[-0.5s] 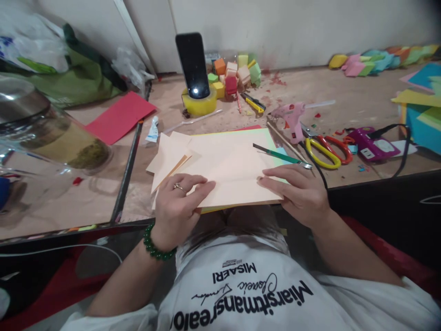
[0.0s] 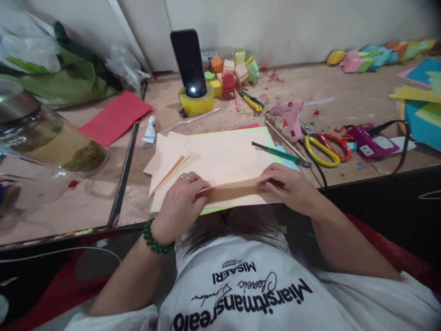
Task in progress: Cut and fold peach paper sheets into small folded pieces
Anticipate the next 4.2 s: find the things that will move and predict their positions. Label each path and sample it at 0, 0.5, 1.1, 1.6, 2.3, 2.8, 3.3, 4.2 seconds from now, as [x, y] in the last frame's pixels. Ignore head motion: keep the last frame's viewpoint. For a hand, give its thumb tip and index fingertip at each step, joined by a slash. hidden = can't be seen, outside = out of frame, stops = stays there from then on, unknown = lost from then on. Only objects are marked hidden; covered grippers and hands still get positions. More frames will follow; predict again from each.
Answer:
peach paper sheet: [233, 188] [233, 175] [232, 176] [230, 176] [226, 175] [229, 176] [223, 171] [231, 176]
left hand: [204, 191]/[210, 193] [210, 181]/[200, 193] [206, 182]/[212, 161] [193, 203]/[213, 192] [207, 200]/[221, 187] [197, 205]/[212, 188] [202, 201]/[210, 198] [197, 203]/[211, 189]
right hand: [262, 182]/[260, 189] [255, 177]/[266, 185] [254, 178]/[267, 185] [256, 179]/[261, 175] [251, 189]/[228, 186] [277, 189]/[258, 190] [227, 196]/[221, 193] [272, 183]/[257, 185]

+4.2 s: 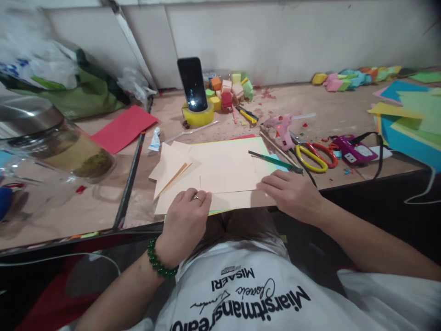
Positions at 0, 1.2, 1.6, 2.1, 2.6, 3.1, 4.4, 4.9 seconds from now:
green utility knife: [276, 162] [280, 165] [279, 183] [283, 195] [283, 198] [279, 199] [291, 187] [279, 192]
peach paper sheet: [231, 181] [236, 181] [242, 186] [246, 186] [246, 187] [245, 189] [242, 184] [242, 183]
left hand: [200, 206]/[212, 193] [231, 192]/[226, 176] [231, 187]/[228, 188] [241, 197]/[249, 181] [241, 197]/[249, 182] [241, 197]/[248, 182] [240, 200]/[230, 180] [239, 193]/[227, 188]
right hand: [267, 187]/[254, 189] [294, 171]/[284, 169] [288, 188]/[281, 184] [291, 198]/[280, 193] [291, 198]/[281, 195] [290, 200]/[279, 198] [301, 192]/[292, 186] [283, 193]/[275, 189]

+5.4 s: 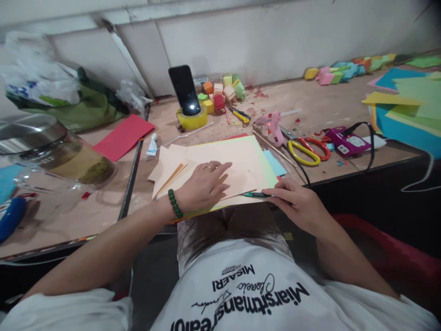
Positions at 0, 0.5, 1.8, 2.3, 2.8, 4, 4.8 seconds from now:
green utility knife: [259, 195] [255, 197] [213, 218] [263, 156] [272, 158] stops
peach paper sheet: [234, 182] [235, 183] [230, 184] [230, 177] [220, 177] [206, 134] [209, 144]
left hand: [226, 184]/[232, 169] [223, 190]/[234, 177] [223, 192]/[234, 177] [222, 196]/[219, 181] [188, 158]/[181, 138] unknown
right hand: [271, 195]/[261, 193] [268, 198]/[258, 196] [231, 216]/[223, 216] [273, 159]/[268, 153] [252, 188]/[243, 177] [206, 128]/[209, 118] [217, 133]/[212, 118]

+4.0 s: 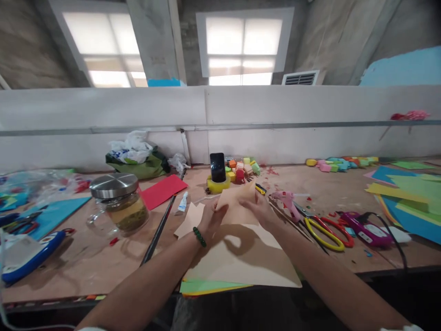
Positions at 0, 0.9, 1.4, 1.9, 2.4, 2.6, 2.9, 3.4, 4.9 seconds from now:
peach paper sheet: [236, 201] [236, 210] [229, 199] [233, 226] [244, 227] [244, 226] [243, 226] [234, 235] [245, 233]
right hand: [238, 198]/[239, 189] [246, 203]/[240, 189] [254, 210]/[236, 196] [258, 231]/[241, 236] [256, 232]/[268, 239] [252, 227]/[261, 225] [247, 225]/[253, 222] [235, 228]/[247, 233] [242, 220]/[246, 225]

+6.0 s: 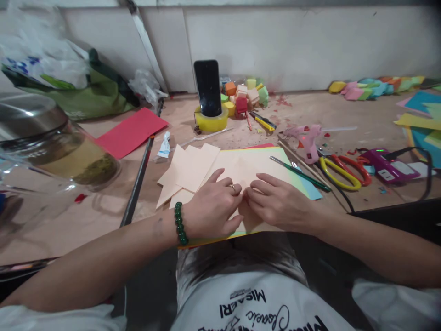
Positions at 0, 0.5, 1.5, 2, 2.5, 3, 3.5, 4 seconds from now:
peach paper sheet: [245, 177] [250, 183] [244, 183] [248, 185] [244, 180] [251, 206] [253, 206] [249, 193]
left hand: [241, 214]/[234, 210] [241, 216]/[234, 210] [209, 215]/[206, 209] [209, 210]/[204, 210] [223, 201]/[222, 185] [232, 241]/[250, 227] [226, 207]/[218, 217] [227, 189]/[223, 198]
right hand: [249, 201]/[252, 203] [280, 206]/[270, 209] [298, 202]/[281, 204] [309, 202]/[291, 206] [264, 191]/[260, 177] [285, 223]/[276, 214] [279, 205]/[281, 214] [264, 196]/[264, 180]

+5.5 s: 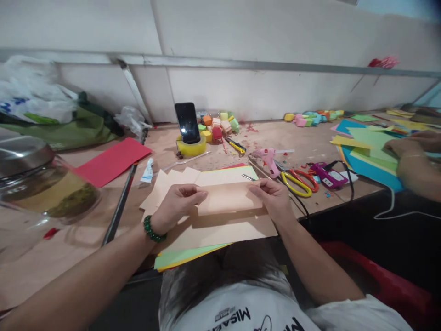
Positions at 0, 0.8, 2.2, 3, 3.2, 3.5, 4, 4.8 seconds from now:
peach paper sheet: [229, 199] [227, 198] [225, 207] [226, 197] [226, 197] [226, 198] [223, 203] [221, 204]
left hand: [209, 193]/[201, 202] [206, 191]/[200, 202] [210, 206]/[215, 201] [203, 194]/[198, 183] [203, 194]/[197, 181] [203, 193]/[198, 190] [198, 206]/[208, 185] [217, 225]/[221, 220]
right hand: [247, 186]/[252, 190] [248, 188]/[250, 187] [239, 198]/[241, 202] [250, 190]/[251, 191] [250, 190]/[251, 190] [250, 190]/[251, 189] [237, 199]/[239, 199] [233, 213]/[222, 219]

